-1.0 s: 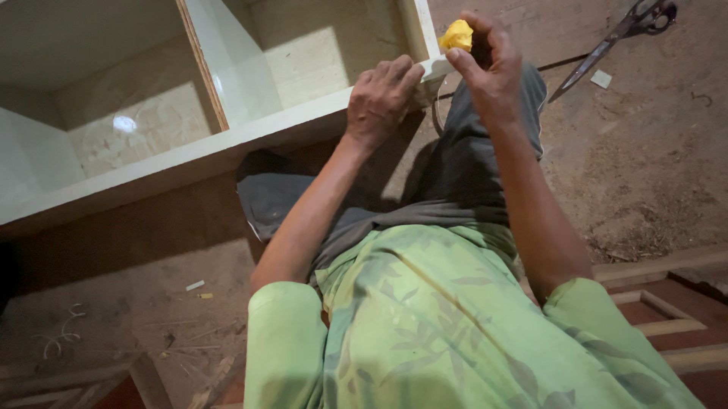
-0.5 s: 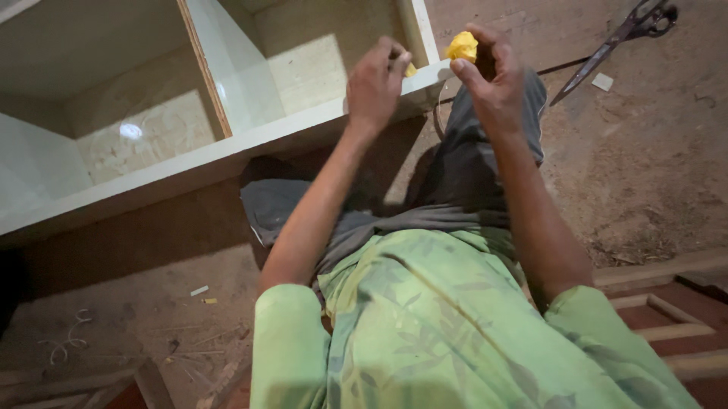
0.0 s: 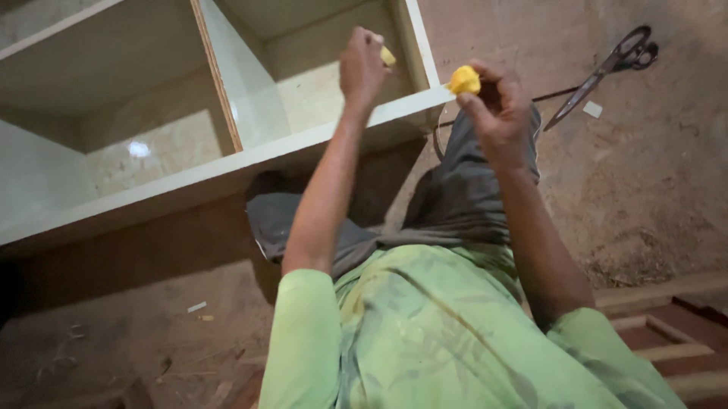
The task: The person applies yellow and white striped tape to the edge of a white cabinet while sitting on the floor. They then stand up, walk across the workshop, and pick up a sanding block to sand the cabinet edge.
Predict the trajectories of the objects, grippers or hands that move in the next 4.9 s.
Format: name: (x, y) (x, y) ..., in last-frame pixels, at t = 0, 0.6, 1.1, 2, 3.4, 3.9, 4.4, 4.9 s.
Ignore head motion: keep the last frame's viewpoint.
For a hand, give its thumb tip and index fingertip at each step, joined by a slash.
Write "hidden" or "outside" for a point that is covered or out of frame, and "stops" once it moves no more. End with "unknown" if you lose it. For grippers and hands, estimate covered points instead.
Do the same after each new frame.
crumpled yellow tape ball: (463, 81) (426, 92) (422, 70) (393, 84) (393, 92) (393, 89) (388, 84) (379, 167)
curled edge banding strip: (438, 148) (438, 148) (438, 148) (438, 148) (438, 148) (455, 144) (447, 164) (447, 164)
left hand: (383, 37)/(384, 42) (419, 78)/(416, 72) (447, 96)/(422, 49) (405, 88)/(392, 74) (405, 96)/(390, 85) (407, 91)/(393, 82) (397, 91)/(388, 76) (389, 150)/(394, 144)
right hand: (461, 93)/(472, 62) (426, 100)/(430, 74) (460, 78)/(440, 70) (436, 119)/(447, 98) (501, 120)/(500, 110) (472, 155)/(471, 151) (540, 122)/(533, 124) (509, 152)/(518, 135)

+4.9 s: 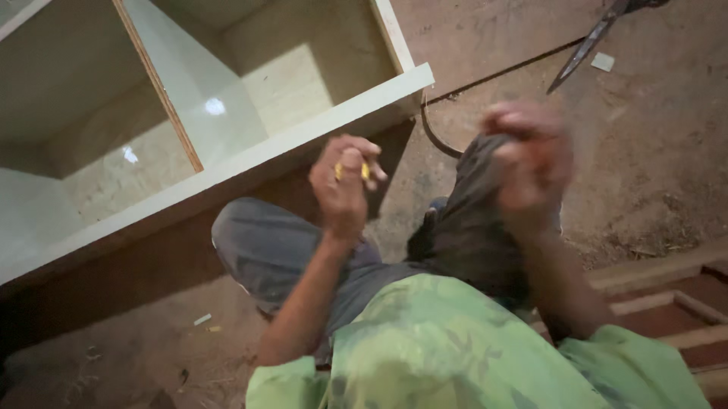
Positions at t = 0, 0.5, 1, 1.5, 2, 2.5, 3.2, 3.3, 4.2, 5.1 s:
crumpled yellow tape ball: (353, 172) (403, 224) (371, 246) (380, 199) (507, 164) (505, 88) (325, 79) (327, 84) (325, 74) hidden
left hand: (361, 151)/(369, 141) (398, 264)/(381, 183) (344, 259)/(336, 172) (336, 174)/(330, 109) (388, 104)/(386, 65) (388, 114)/(379, 66) (299, 133)/(300, 127) (301, 136)/(301, 131) (305, 135)/(296, 126) (403, 314)/(388, 284)
right hand: (501, 147)/(511, 124) (409, 227)/(397, 136) (375, 275)/(354, 174) (385, 213)/(379, 184) (508, 169)/(513, 143) (497, 100)/(508, 64) (327, 88)/(320, 68) (328, 92)/(319, 72) (325, 80)/(317, 59) outside

